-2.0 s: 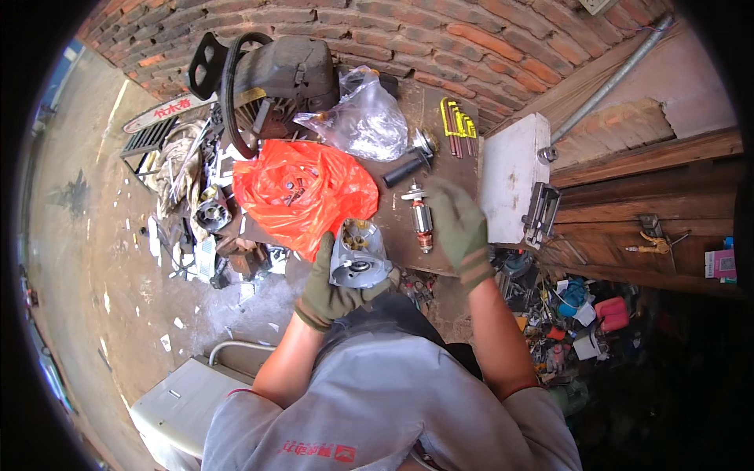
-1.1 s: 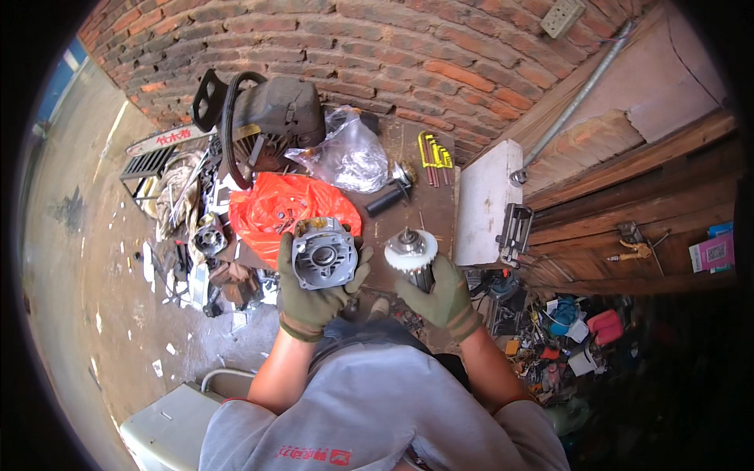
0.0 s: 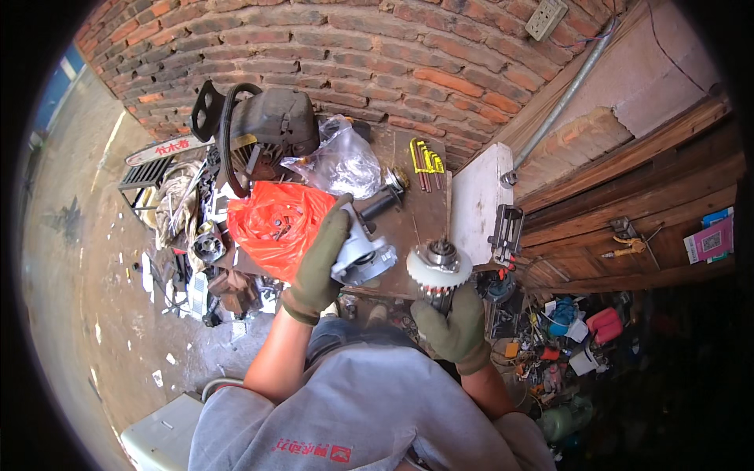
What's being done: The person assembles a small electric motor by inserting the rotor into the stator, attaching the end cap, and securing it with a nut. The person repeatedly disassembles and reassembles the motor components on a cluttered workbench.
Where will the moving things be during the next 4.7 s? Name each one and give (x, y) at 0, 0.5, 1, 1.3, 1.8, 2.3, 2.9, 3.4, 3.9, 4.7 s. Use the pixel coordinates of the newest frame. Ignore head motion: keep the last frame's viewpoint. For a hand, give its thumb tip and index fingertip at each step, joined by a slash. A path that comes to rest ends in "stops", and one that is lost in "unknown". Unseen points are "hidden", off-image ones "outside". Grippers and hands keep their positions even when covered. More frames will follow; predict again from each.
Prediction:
silver metal gear housing: (363, 251) (380, 277) (379, 292) (376, 298) (342, 307) (365, 335) (364, 330) (371, 329) (388, 336) (389, 350)
motor rotor with white fan: (439, 283) (421, 264) (416, 271) (416, 275) (440, 321) (424, 354) (416, 350) (423, 349) (441, 360) (443, 371)
left hand: (336, 218)/(358, 206) (381, 327)/(372, 224) (378, 333)/(389, 250) (371, 334)/(385, 257) (340, 350)/(350, 263) (357, 370)/(392, 287) (355, 367)/(398, 286) (362, 365)/(404, 286) (378, 371)/(417, 292) (386, 388)/(429, 312)
right hand: (412, 309)/(422, 273) (400, 286)/(405, 251) (405, 286)/(403, 272) (406, 289)/(401, 278) (432, 349)/(426, 313) (421, 377)/(428, 348) (414, 376)/(422, 345) (422, 376)/(419, 331) (451, 392)/(445, 333) (442, 401)/(443, 345)

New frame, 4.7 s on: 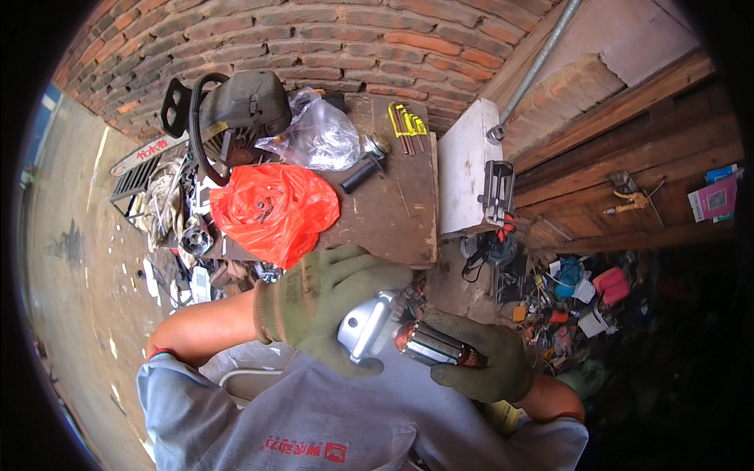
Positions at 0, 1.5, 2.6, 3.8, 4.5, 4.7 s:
silver metal gear housing: (369, 325) (364, 342) (359, 337) (235, 76) (135, 86) (161, 44)
motor rotor with white fan: (434, 344) (424, 353) (418, 354) (522, 193) hidden outside
left hand: (371, 366)/(407, 280) (370, 373)/(413, 291) (361, 364)/(406, 290) (254, 89)/(292, 22) unknown
right hand: (434, 377)/(430, 315) (428, 385)/(426, 327) (424, 383)/(423, 327) (536, 238)/(542, 140) (478, 58)/outside (531, 98)/outside

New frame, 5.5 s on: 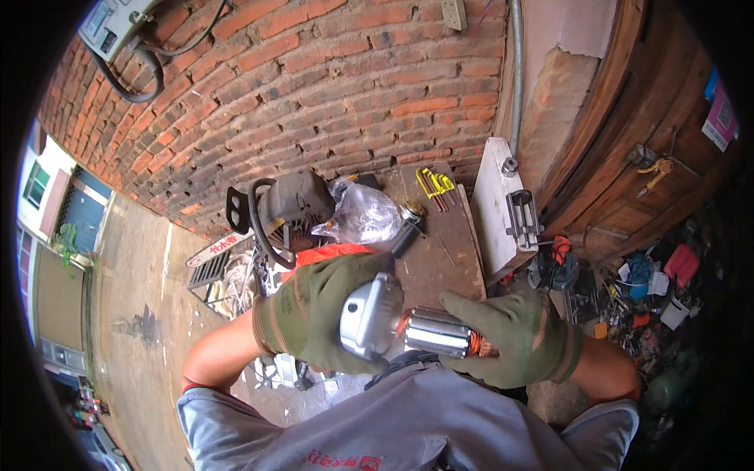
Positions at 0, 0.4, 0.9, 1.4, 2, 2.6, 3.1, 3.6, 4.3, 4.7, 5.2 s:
silver metal gear housing: (370, 318) (386, 356) (393, 370) (389, 347) (388, 335) (391, 355) (421, 325) (422, 334) (430, 332) (433, 294) (427, 284)
motor rotor with white fan: (436, 333) (452, 366) (461, 372) (455, 350) (445, 314) (429, 276) (433, 264) (436, 258) (416, 273) (406, 225) (403, 190)
left hand: (377, 367)/(391, 265) (395, 396)/(405, 303) (401, 396)/(409, 315) (398, 395)/(400, 298) (406, 367)/(416, 300) (355, 286)/(435, 305) (377, 283)/(448, 281) (377, 285)/(449, 289) (395, 294)/(439, 239) (365, 220)/(432, 199) (364, 195)/(450, 179)
right hand: (452, 358)/(452, 295) (466, 390)/(457, 330) (475, 395)/(463, 335) (465, 376)/(454, 320) (473, 334)/(454, 294) (423, 220)/(422, 251) (419, 227)/(413, 250) (420, 211)/(419, 229) (384, 238)/(396, 210) (339, 157)/(370, 147) (328, 122)/(378, 113)

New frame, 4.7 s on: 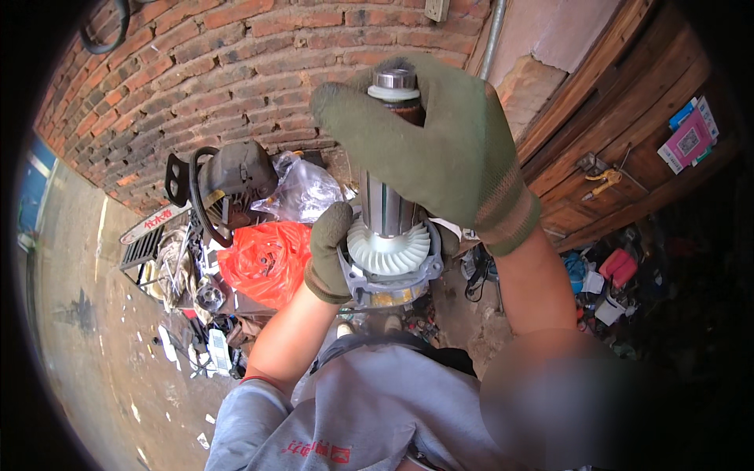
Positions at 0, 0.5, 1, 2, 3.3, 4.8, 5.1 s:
silver metal gear housing: (391, 276) (392, 264) (401, 273) (393, 296) (343, 256) (368, 301) (364, 301)
motor rotor with white fan: (390, 198) (391, 160) (412, 157) (415, 185) (416, 207) (412, 300) (417, 300)
left hand: (325, 193)/(395, 179) (334, 165)/(421, 160) (308, 159)/(428, 171) (320, 207)/(424, 207) (353, 211)/(383, 161) (396, 339)/(363, 253) (393, 321)/(366, 253)
right hand: (331, 116)/(358, 112) (330, 74)/(373, 79) (387, 81)/(373, 56) (361, 79)/(403, 97) (354, 112)/(383, 79) (445, 307)/(448, 276) (454, 303)/(456, 276)

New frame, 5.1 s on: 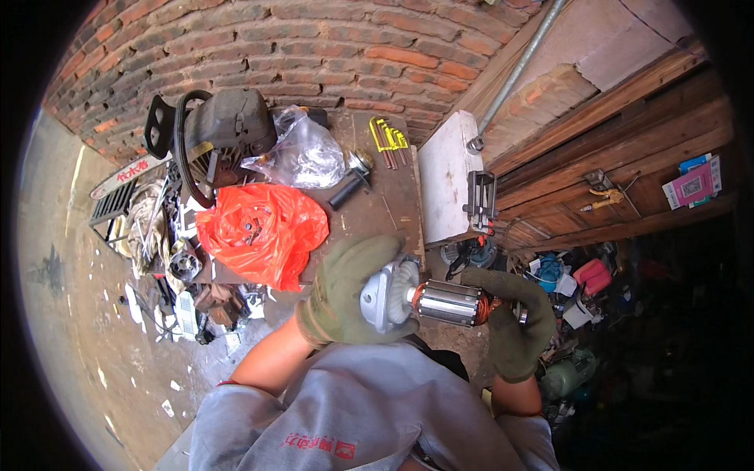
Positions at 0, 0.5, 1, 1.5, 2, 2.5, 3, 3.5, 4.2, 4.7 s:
silver metal gear housing: (382, 297) (371, 288) (353, 310) (364, 315) (353, 331) (343, 337) (353, 311) (338, 325) (349, 354) (345, 357)
motor rotor with white fan: (448, 303) (435, 300) (383, 263) (383, 258) (391, 275) (379, 292) (356, 257) (298, 278) (324, 312) (331, 308)
thin reddish hex key: (389, 212) (389, 212) (389, 212) (389, 212) (389, 212) (389, 212) hidden hidden hidden (341, 292)
left hand: (406, 317)/(395, 244) (392, 330)/(383, 241) (316, 275)/(376, 260) (308, 261)/(407, 278) (324, 282)/(410, 280) (339, 295)/(387, 253) (341, 298)/(345, 244) (295, 305)/(316, 279) (312, 359)/(352, 297) (310, 356)/(353, 306)
right hand: (490, 311)/(490, 281) (467, 305)/(467, 271) (355, 194)/(380, 203) (344, 176)/(378, 188) (384, 287)/(379, 250) (356, 298)/(379, 267) (320, 248)/(362, 228) (385, 211)/(397, 201) (416, 263)/(397, 256) (391, 316)/(376, 305)

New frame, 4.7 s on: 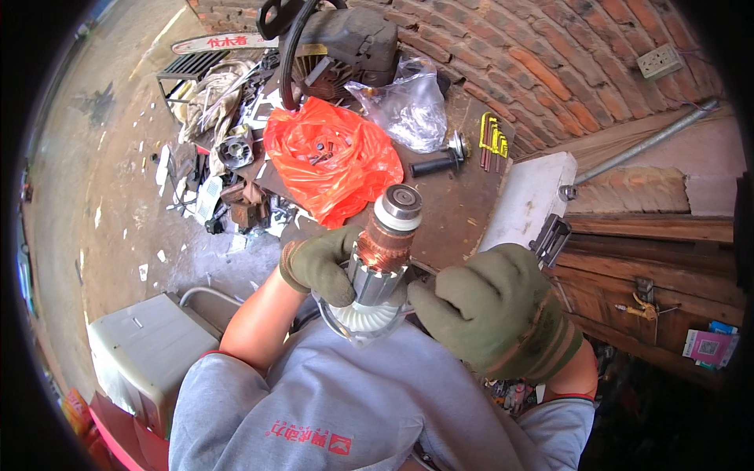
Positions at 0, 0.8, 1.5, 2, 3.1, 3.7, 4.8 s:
silver metal gear housing: (363, 327) (364, 328) (370, 326) (382, 318) (387, 296) (408, 293) (411, 304)
motor rotor with white fan: (377, 271) (379, 272) (387, 272) (398, 256) (411, 212) (451, 242) (460, 266)
thin reddish hex key: (422, 267) (406, 323) (415, 317) (421, 313) hidden hidden hidden
left hand: (330, 310)/(396, 281) (334, 317)/(403, 291) (342, 315)/(415, 284) (372, 303)/(430, 265) (398, 235)/(426, 240) (404, 252)/(437, 202) (388, 281)/(438, 236)
right hand: (438, 313)/(433, 295) (442, 326)/(430, 306) (432, 327)/(416, 308) (453, 320)/(441, 295) (462, 212)/(470, 205) (443, 192)/(432, 173) (484, 193)/(460, 218)

